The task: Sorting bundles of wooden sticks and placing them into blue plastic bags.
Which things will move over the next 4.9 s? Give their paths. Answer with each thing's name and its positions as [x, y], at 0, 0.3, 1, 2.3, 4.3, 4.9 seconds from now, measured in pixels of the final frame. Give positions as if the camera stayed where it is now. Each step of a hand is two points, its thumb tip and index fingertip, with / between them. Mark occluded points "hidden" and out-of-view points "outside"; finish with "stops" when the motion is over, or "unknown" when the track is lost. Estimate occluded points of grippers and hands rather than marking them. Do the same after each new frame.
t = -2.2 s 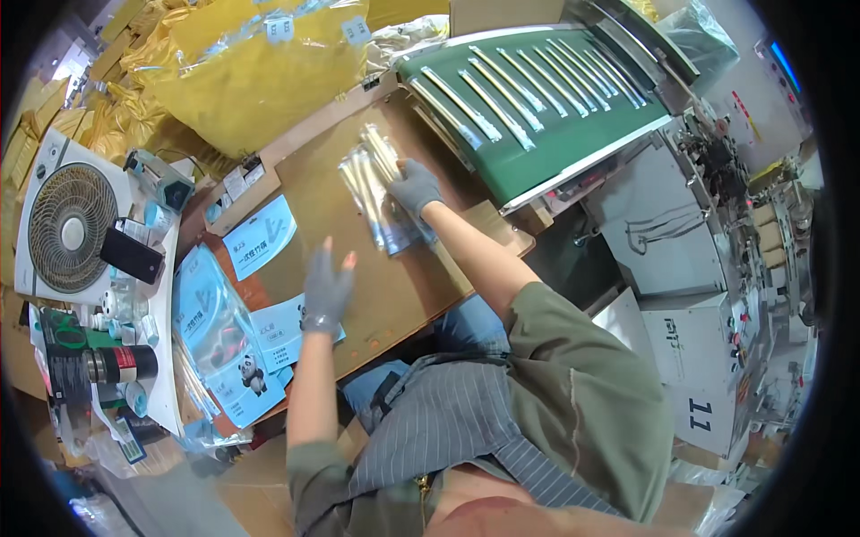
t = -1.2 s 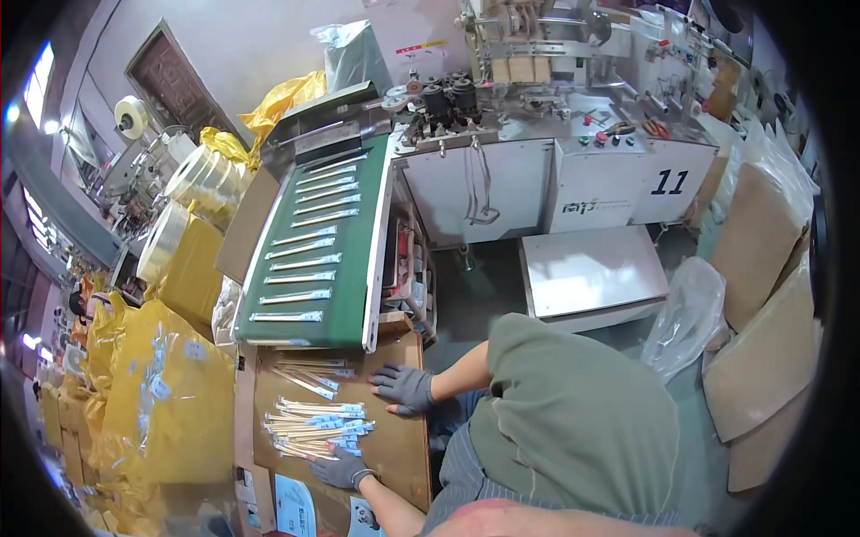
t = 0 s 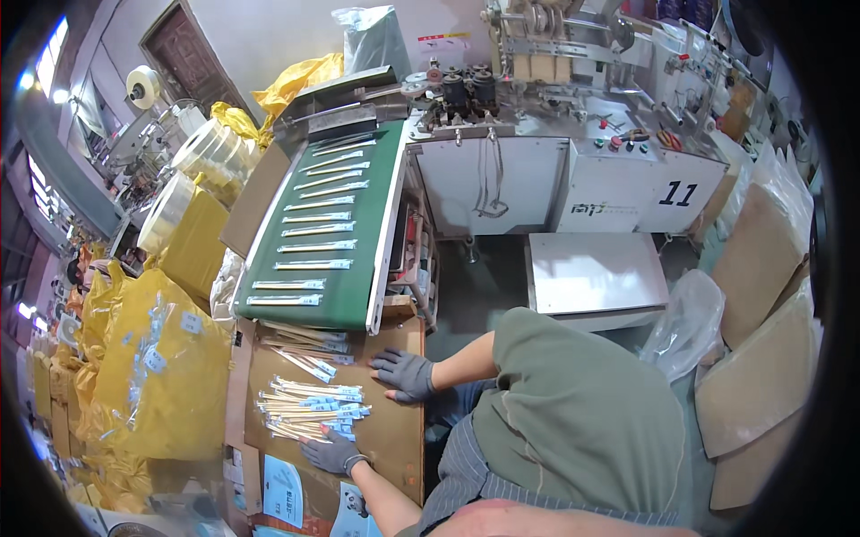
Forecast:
bundle of wrapped wooden chopsticks: [312, 409] [312, 409] [312, 409] [312, 409] [337, 445] [428, 470]
left hand: [319, 428]/[298, 439] [319, 429]/[298, 439] [323, 428]/[300, 439] [339, 431]/[310, 441] [362, 439]/[328, 430] [391, 536]/[371, 533]
right hand: [388, 393]/[374, 372] [389, 394]/[374, 373] [391, 393]/[376, 372] [318, 206]/[324, 197] [330, 465]/[299, 438] [359, 474]/[370, 477]

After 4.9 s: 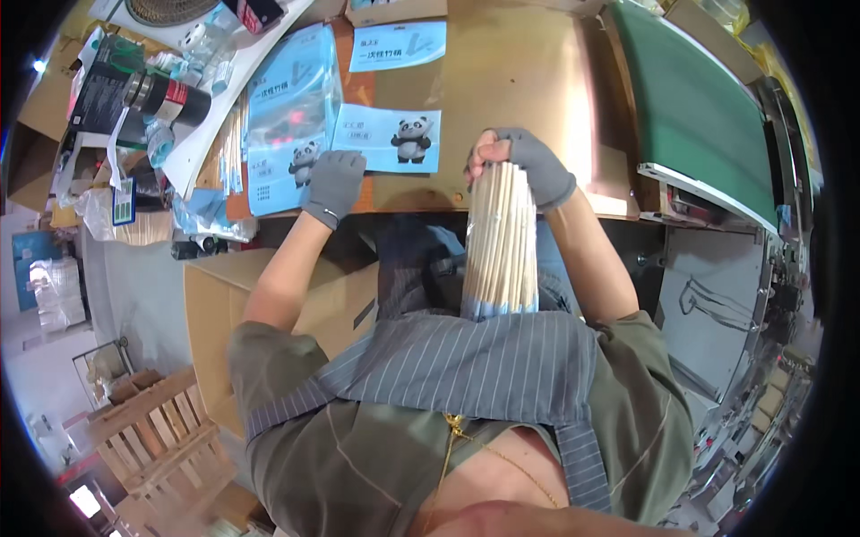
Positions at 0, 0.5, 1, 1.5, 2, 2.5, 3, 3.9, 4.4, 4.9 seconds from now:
bundle of wrapped wooden chopsticks: [501, 235] [493, 239] [490, 242] [518, 220] [513, 102] [362, 229] [256, 381] hidden hidden hidden
blue panda-print plastic bag: [392, 97] [413, 98] [434, 111] [445, 166] [493, 104] [383, 206] [255, 384] hidden hidden hidden
left hand: [361, 175]/[363, 151] [425, 156]/[417, 160] [467, 171]/[468, 158] [487, 178]/[490, 165] [419, 102]/[421, 96] [356, 233]/[355, 189] [252, 403]/[263, 397] [455, 99]/[424, 73] [444, 86]/[415, 67] [444, 84]/[415, 65]
right hand: [489, 145]/[481, 158] [469, 155]/[441, 143] [471, 171]/[457, 166] [539, 182]/[565, 177] [566, 52]/[556, 54] [395, 311]/[353, 292] [448, 131]/[427, 94] [463, 196]/[469, 168] [448, 190]/[459, 159] [452, 189]/[462, 160]

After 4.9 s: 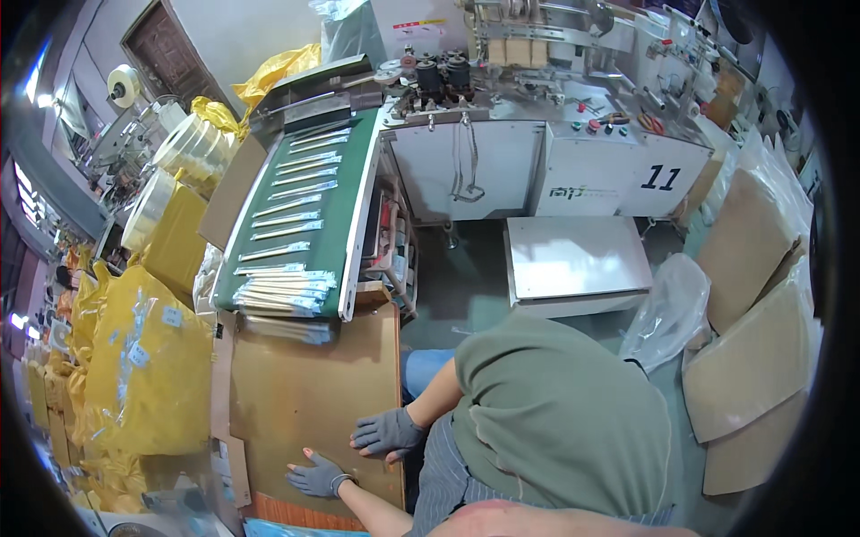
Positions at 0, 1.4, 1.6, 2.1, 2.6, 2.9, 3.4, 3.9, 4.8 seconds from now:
bundle of wrapped wooden chopsticks: [285, 295] [285, 295] [285, 295] [285, 295] [278, 402] [288, 429] [297, 429] stops
right hand: [389, 461]/[365, 452] [393, 459]/[367, 451] [393, 458]/[366, 451] [351, 447]/[324, 426] [289, 387]/[284, 376] [327, 397]/[312, 378] [363, 391]/[349, 376] stops

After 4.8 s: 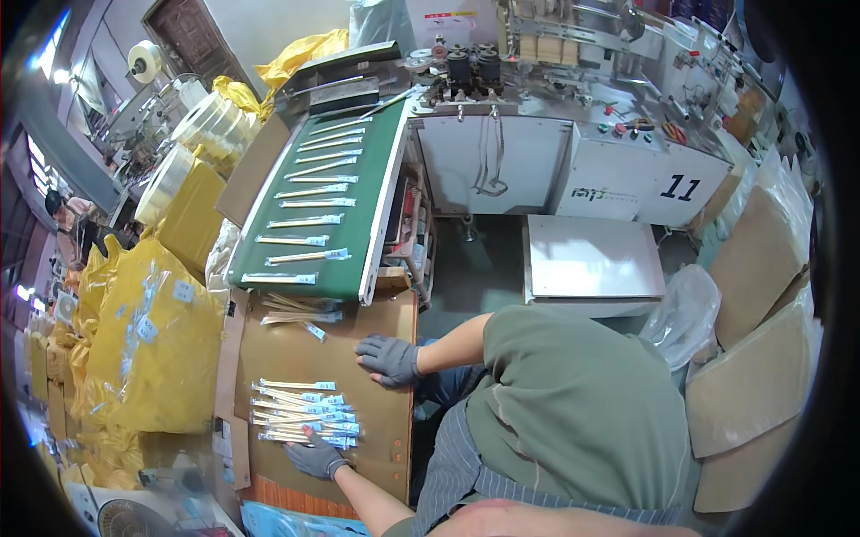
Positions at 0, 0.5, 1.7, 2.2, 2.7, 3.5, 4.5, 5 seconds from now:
bundle of wrapped wooden chopsticks: [305, 412] [305, 412] [305, 412] [305, 412] [306, 401] [264, 427] [416, 477] [414, 483]
stack of blue plastic bags: [302, 524] [302, 524] [302, 524] [302, 524] [302, 524] [302, 524] [302, 524] outside
left hand: [303, 430]/[285, 443] [304, 431]/[286, 444] [309, 434]/[289, 445] [312, 437]/[290, 445] [314, 417]/[296, 429] [298, 432]/[264, 433] outside outside
right hand: [374, 377]/[361, 361] [375, 378]/[363, 362] [368, 170]/[369, 155] [325, 161]/[336, 150] [288, 341]/[278, 308] [281, 438]/[248, 409] [351, 475]/[362, 471] [352, 481]/[363, 478]

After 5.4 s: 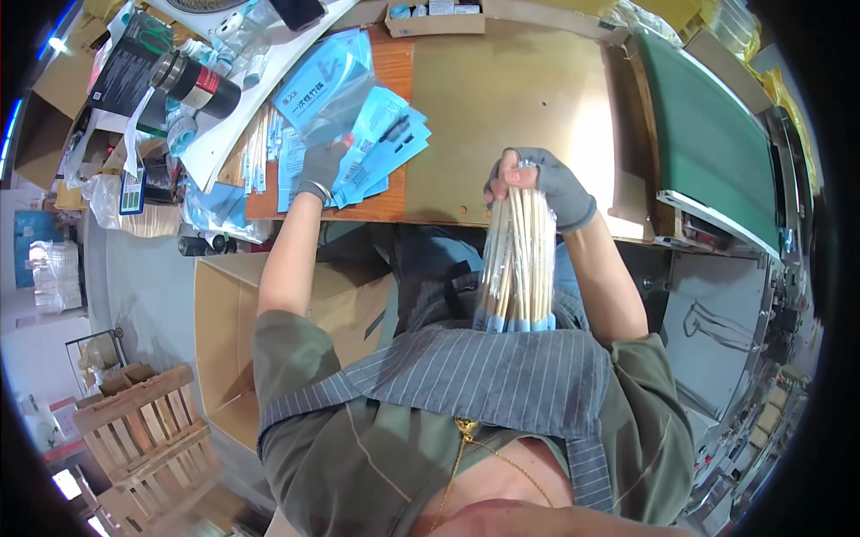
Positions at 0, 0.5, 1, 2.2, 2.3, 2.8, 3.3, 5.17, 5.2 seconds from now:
bundle of wrapped wooden chopsticks: [519, 255] [518, 259] [519, 257] [511, 258] [508, 264] [534, 129] [584, 160] hidden hidden
blue panda-print plastic bag: [336, 107] [333, 112] [339, 102] [440, 140] [475, 148] [520, 130] [532, 128] hidden hidden
left hand: [354, 148]/[346, 152] [313, 122]/[325, 130] [352, 121]/[355, 129] [488, 215]/[496, 203] [486, 233]/[492, 222] [499, 65]/[496, 60] [468, 156]/[509, 182] [280, 181]/[279, 168] [324, 171]/[322, 156]
right hand: [514, 174]/[508, 186] [509, 176]/[504, 190] [513, 176]/[506, 188] [507, 168]/[494, 173] [521, 198]/[499, 202] [608, 117]/[601, 108] [599, 53]/[571, 58] [515, 198]/[517, 175] [516, 197]/[522, 172]

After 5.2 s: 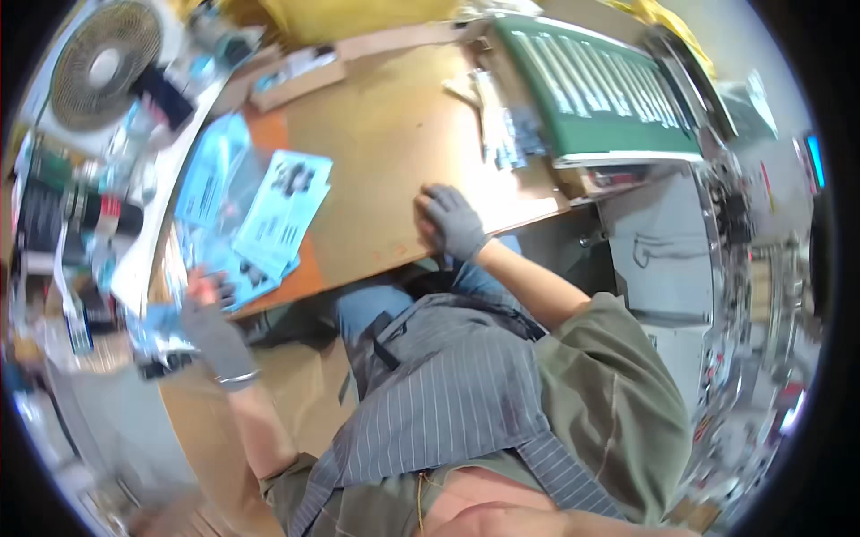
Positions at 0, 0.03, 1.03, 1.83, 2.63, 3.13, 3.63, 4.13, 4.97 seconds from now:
bundle of wrapped wooden chopsticks: [494, 121] [494, 121] [432, 126] [444, 115] stops
black thermos with red label: [107, 215] [107, 215] [107, 215] [102, 209] [395, 318] [475, 319] [528, 369] [633, 496] hidden
round steel thermos lid: [75, 207] [75, 207] [75, 207] [68, 201] [547, 515] [754, 426] [738, 184] [737, 212] [741, 232]
left hand: [202, 280]/[198, 266] [239, 258]/[234, 243] [410, 154]/[380, 137] [108, 188]/[88, 214] [421, 323]/[392, 236] [480, 338]/[461, 239] [499, 366]/[453, 239] [529, 403]/[577, 384] [475, 532]/outside
right hand: [429, 221]/[424, 199] [429, 221]/[427, 195] [489, 195]/[489, 175] [507, 187]/[508, 173] [377, 310]/[317, 224] [567, 313]/[540, 218] [768, 198]/[710, 122] [761, 233]/[724, 158] [765, 261]/[728, 171]

